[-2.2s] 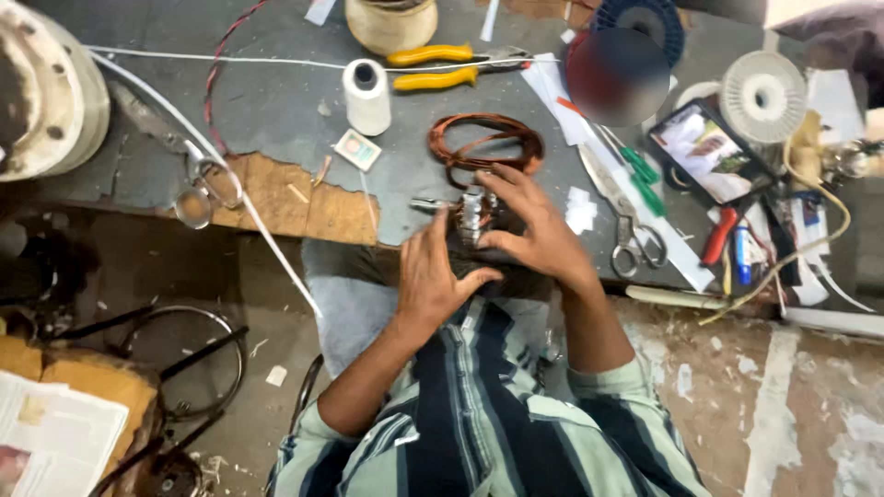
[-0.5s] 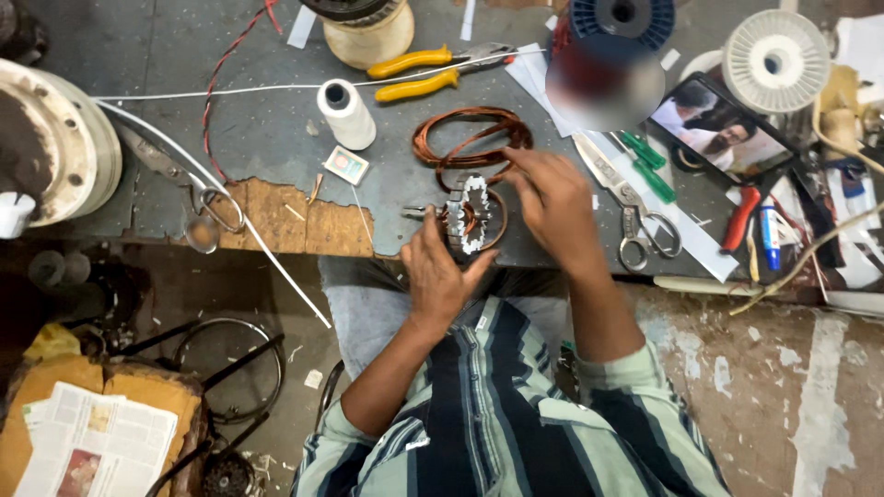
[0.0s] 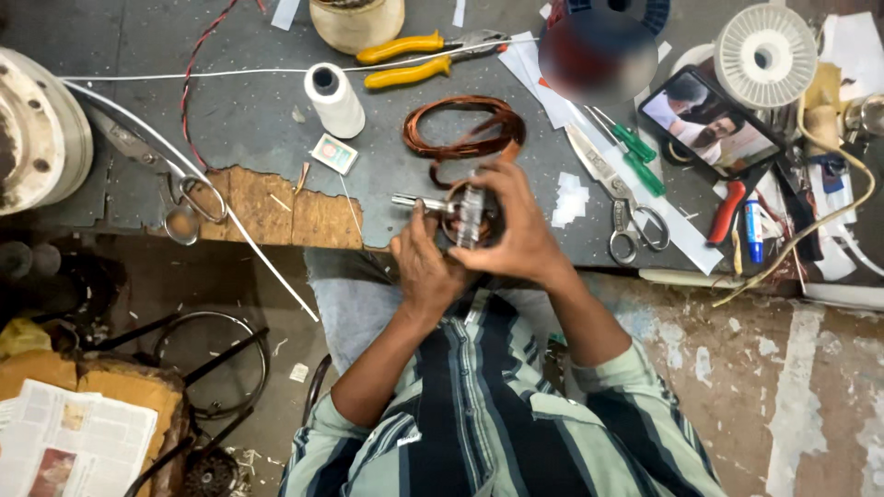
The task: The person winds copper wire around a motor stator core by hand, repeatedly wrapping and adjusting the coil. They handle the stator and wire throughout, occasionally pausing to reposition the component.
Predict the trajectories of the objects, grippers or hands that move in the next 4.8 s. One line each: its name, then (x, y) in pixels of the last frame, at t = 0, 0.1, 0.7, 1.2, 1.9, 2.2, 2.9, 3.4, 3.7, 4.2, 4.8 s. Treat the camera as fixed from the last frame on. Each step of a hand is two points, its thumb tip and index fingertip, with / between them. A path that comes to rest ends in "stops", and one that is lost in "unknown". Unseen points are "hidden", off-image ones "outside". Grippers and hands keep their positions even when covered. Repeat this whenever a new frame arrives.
bundle of copper wire coils: (464, 130) (464, 130) (464, 130) (488, 120) (468, 125) (461, 130) (445, 155) (446, 154) (455, 142) (450, 132) (450, 132)
single copper wire coil: hidden hidden hidden hidden hidden hidden hidden hidden (441, 175) (427, 157) (396, 159)
left hand: (473, 246)/(417, 203) (468, 242)/(419, 206) (457, 242)/(420, 194) (488, 153)/(461, 142) (433, 127)/(435, 136) (433, 135)/(434, 139) (432, 195)/(378, 133) (369, 206)/(366, 143) (377, 176)/(365, 124) (385, 217)/(396, 201) (461, 214)/(423, 156)
right hand: (457, 254)/(477, 176) (461, 254)/(484, 190) (452, 257)/(476, 179) (457, 246)/(489, 186) (457, 251)/(482, 186) (464, 182)/(489, 131) (457, 106)/(430, 75) (475, 145)/(451, 133) (508, 77)/(485, 96) (524, 53)/(497, 71) (503, 77)/(468, 100)

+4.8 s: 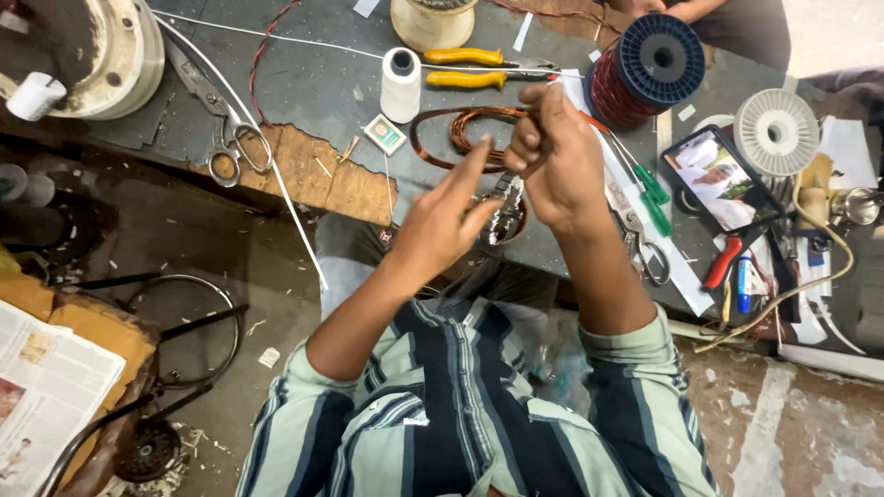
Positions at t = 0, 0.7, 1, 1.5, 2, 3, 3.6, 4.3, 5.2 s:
single copper wire coil: (449, 141) (473, 148) (473, 151) (479, 151) (505, 175) (498, 185) (500, 188) (510, 193) (506, 204)
left hand: (497, 203)/(483, 138) (487, 187)/(490, 173) (489, 184)/(492, 167) (495, 190)/(497, 173) (465, 202)/(475, 188) (454, 213)/(463, 201) (458, 208)/(458, 197) (460, 165)/(472, 149) (468, 188)/(493, 167)
right hand: (564, 88)/(527, 103) (575, 130)/(537, 120) (549, 174)/(544, 165) (527, 207)/(519, 172) (562, 187)/(560, 183) (499, 226)/(498, 212) (499, 221)/(503, 210) (529, 205)/(538, 189) (528, 216)/(523, 192)

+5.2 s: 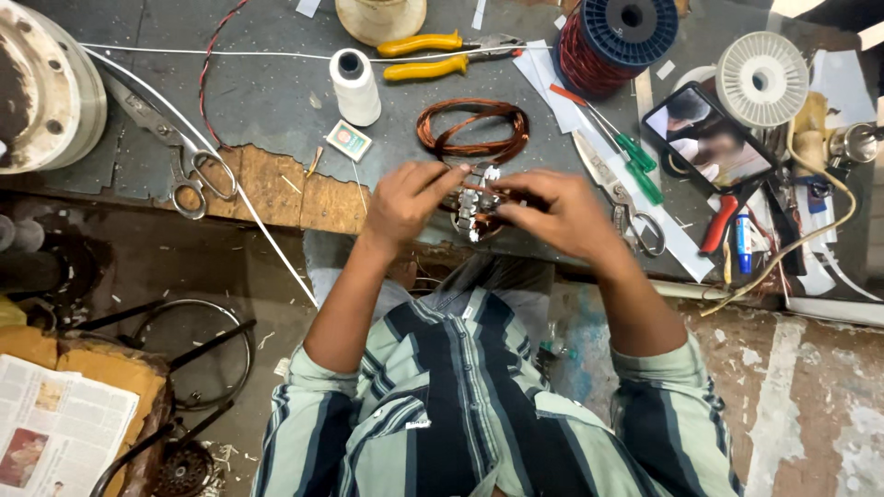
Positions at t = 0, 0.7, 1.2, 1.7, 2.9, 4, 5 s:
motor stator core with shaft: (475, 204) (472, 205) (473, 203) (447, 198) (461, 204) (464, 197) (477, 189)
single copper wire coil: (483, 200) (484, 203) (487, 212) hidden (517, 212) (539, 241) (500, 243)
left hand: (443, 188)/(464, 164) (453, 187)/(452, 179) (432, 220)/(458, 176) (521, 227)/(517, 174) (433, 198)/(446, 162) (522, 247)/(539, 225) (471, 246)/(478, 233)
right hand: (508, 209)/(500, 185) (489, 195)/(489, 183) (503, 234)/(483, 194) (540, 215)/(534, 214) (585, 204)/(565, 213) (511, 265)/(490, 241) (489, 218)/(488, 208)

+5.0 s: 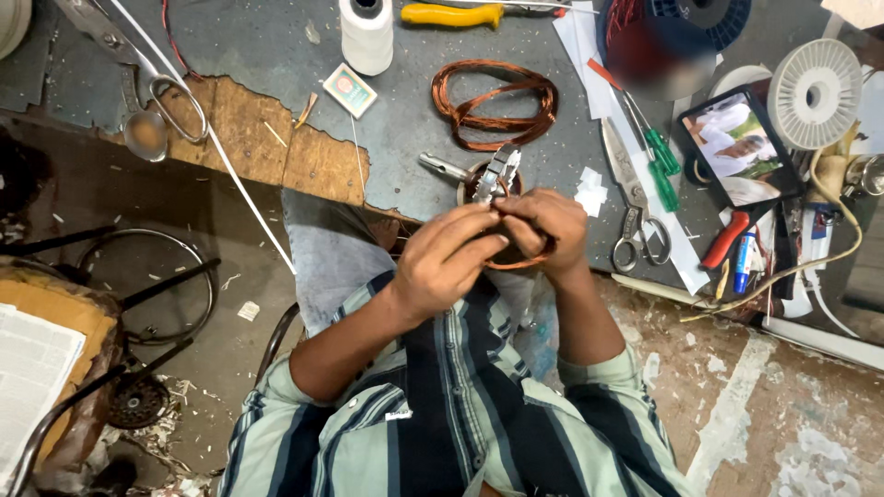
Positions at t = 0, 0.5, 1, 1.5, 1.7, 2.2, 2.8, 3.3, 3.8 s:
single copper wire coil: (514, 246) (489, 236) (487, 229) (511, 190) (516, 193) (513, 195) (507, 194) (502, 192) (498, 195)
left hand: (483, 245)/(494, 234) (458, 215)/(471, 201) (452, 209)/(465, 197) (464, 176)/(475, 152) (467, 182)/(493, 153) (470, 180)/(493, 154) (477, 182)/(490, 164) (473, 180)/(476, 164) (467, 177)/(475, 161)
right hand: (504, 215)/(504, 204) (498, 212)/(502, 203) (495, 221)/(498, 210) (529, 202)/(515, 189) (533, 206)/(532, 181) (531, 199)/(535, 187) (512, 213)/(515, 183) (506, 194)/(510, 179) (512, 195)/(511, 191)

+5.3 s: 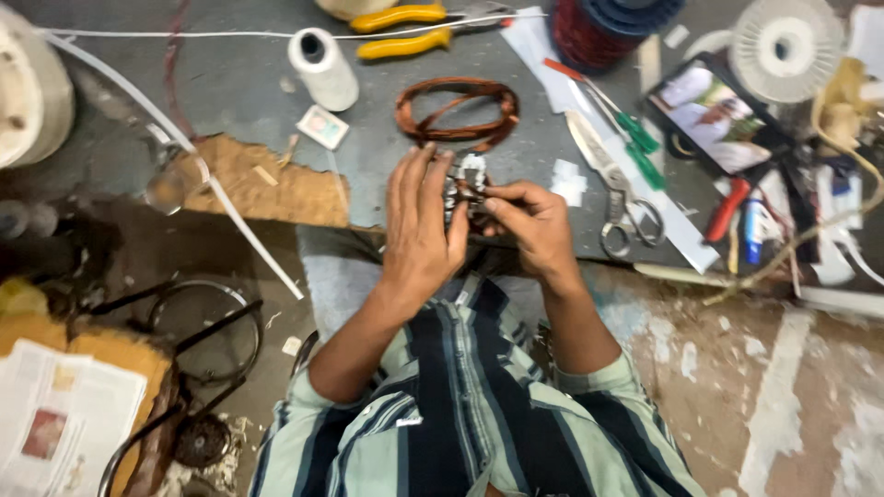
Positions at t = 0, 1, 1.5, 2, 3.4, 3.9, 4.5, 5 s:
motor stator core with shaft: (463, 191) (462, 185) (462, 187) (461, 185) hidden hidden (448, 165) (457, 181)
single copper wire coil: (478, 207) (491, 217) (495, 214) (494, 214) hidden hidden hidden (485, 208)
left hand: (459, 204)/(440, 154) (481, 211)/(490, 194) (484, 210)/(493, 190) (489, 211)/(499, 187) (459, 178)/(475, 157) unknown
right hand: (487, 202)/(483, 193) (545, 202)/(539, 190) (493, 223)/(496, 194) (504, 209)/(497, 208) unknown

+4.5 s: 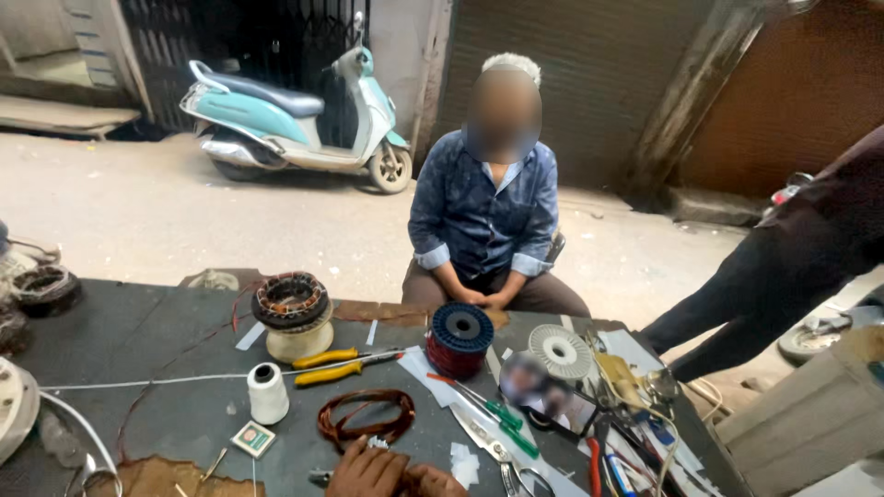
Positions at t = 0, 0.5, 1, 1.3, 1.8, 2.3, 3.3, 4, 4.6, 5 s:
left hand: (398, 470)/(398, 454) (391, 480)/(400, 456) (390, 479)/(398, 454) (390, 475)/(398, 451) (389, 476)/(398, 450) (386, 467)/(395, 443) (401, 478)/(408, 455) (400, 482)/(406, 460) stops
right hand: (421, 462)/(399, 463) (418, 490)/(404, 483) (417, 491)/(405, 484) (416, 484)/(400, 480) (422, 491)/(405, 475) outside outside/(412, 484) outside/(413, 484) outside/(419, 466) outside

